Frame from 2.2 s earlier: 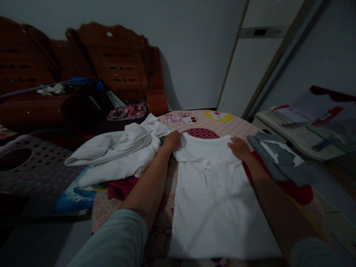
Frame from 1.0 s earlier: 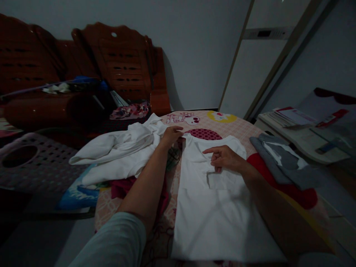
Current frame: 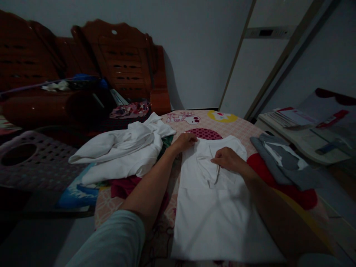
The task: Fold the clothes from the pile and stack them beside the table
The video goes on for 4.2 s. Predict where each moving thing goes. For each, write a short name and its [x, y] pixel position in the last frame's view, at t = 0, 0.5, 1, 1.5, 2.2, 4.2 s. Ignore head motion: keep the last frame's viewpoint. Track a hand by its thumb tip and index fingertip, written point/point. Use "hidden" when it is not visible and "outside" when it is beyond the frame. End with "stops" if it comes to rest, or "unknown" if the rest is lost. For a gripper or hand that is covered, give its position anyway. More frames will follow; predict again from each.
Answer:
left hand: [193, 143]/[197, 142] [200, 148]/[205, 146] [207, 156]/[215, 154] [209, 157]/[215, 155] [215, 162]/[220, 160] unknown
right hand: [212, 161]/[217, 164] [225, 156]/[227, 160] [225, 172]/[224, 165] [237, 160]/[231, 162] [267, 151]/[259, 155] [217, 176]/[216, 182]

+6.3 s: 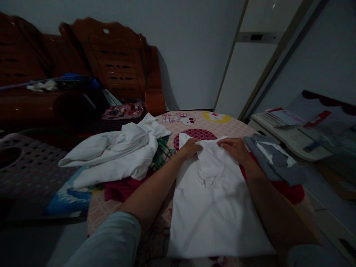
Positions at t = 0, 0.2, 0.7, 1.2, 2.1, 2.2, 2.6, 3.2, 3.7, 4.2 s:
right hand: [221, 145]/[217, 145] [233, 141]/[229, 139] [227, 148]/[222, 143] [230, 139]/[227, 137] [215, 161]/[213, 162] [211, 174]/[210, 174] [210, 174]/[209, 178] [207, 175]/[205, 165] [205, 178]/[203, 163] [220, 171]/[215, 168]

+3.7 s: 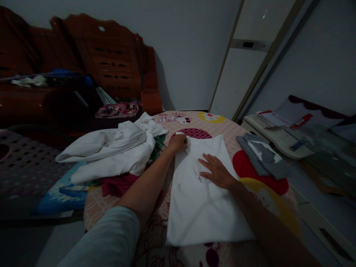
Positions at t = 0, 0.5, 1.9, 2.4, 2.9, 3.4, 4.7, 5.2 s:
plain white T-shirt: [205, 188] [207, 188] [209, 187] [207, 162] [205, 160] stops
left hand: [184, 146]/[186, 143] [203, 149]/[202, 151] [194, 185]/[196, 180] [192, 137]/[193, 132] [190, 135]/[192, 131] [199, 156]/[198, 145] [196, 166]/[194, 150] [182, 138]/[175, 131]
right hand: [200, 174]/[198, 161] [214, 167]/[210, 164] [237, 185]/[232, 181] [227, 137]/[223, 135] [220, 137]/[215, 133] [209, 152]/[208, 144] [208, 163]/[206, 154] [221, 141]/[221, 135]

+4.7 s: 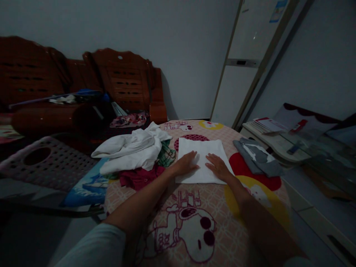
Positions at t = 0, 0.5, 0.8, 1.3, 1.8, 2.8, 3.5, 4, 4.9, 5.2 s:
plain white T-shirt: [202, 161] [204, 163] [204, 164] [205, 159] [205, 167] stops
left hand: [196, 166]/[195, 153] [184, 143]/[178, 137] [185, 143]/[181, 142] [187, 140]/[186, 137] [182, 164]/[187, 163] [202, 173]/[207, 162] [201, 174]/[208, 165] [201, 175]/[208, 167] [203, 177]/[209, 167] [201, 166]/[203, 155]
right hand: [207, 163]/[205, 156] [219, 144]/[219, 140] [217, 143]/[220, 137] [223, 141]/[225, 138] [228, 165]/[229, 162] [225, 171]/[221, 172] [224, 169]/[221, 170] [217, 168]/[216, 168] [208, 163]/[206, 155] [204, 169]/[203, 159]

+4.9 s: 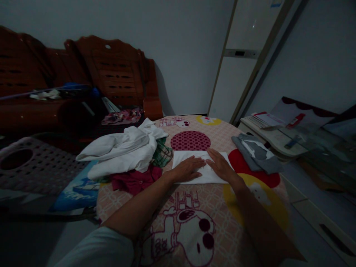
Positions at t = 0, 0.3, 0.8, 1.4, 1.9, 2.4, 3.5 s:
left hand: [202, 176]/[207, 166] [199, 165]/[201, 153] [200, 166]/[199, 154] [201, 171]/[200, 156] [177, 153]/[178, 147] [177, 155]/[176, 151] [182, 158]/[174, 161]
right hand: [206, 161]/[205, 153] [202, 167]/[201, 157] [205, 167]/[202, 158] [210, 164]/[209, 154] [209, 164]/[209, 155] [223, 157]/[224, 154] unknown

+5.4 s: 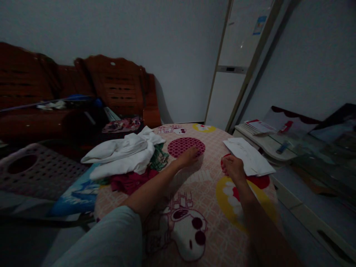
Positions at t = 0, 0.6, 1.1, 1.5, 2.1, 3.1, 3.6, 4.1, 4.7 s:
crumpled white garment: [116, 149] [116, 149] [116, 152] [127, 148] [170, 164] [190, 164] [191, 158] [193, 157] [193, 160]
left hand: [197, 159]/[200, 152] [163, 150]/[165, 145] [139, 146]/[136, 140] [150, 143]/[154, 132] [188, 165]/[191, 159] [186, 162]/[189, 161] [177, 150]/[178, 149] [151, 139]/[147, 133] [178, 161]/[180, 157]
right hand: [222, 158]/[222, 162] [201, 160]/[202, 165] [201, 160]/[203, 165] [201, 159]/[203, 165] [194, 167]/[192, 158] [219, 156]/[216, 153] [225, 153]/[222, 151] [245, 156]/[243, 157] [222, 155]/[227, 153]

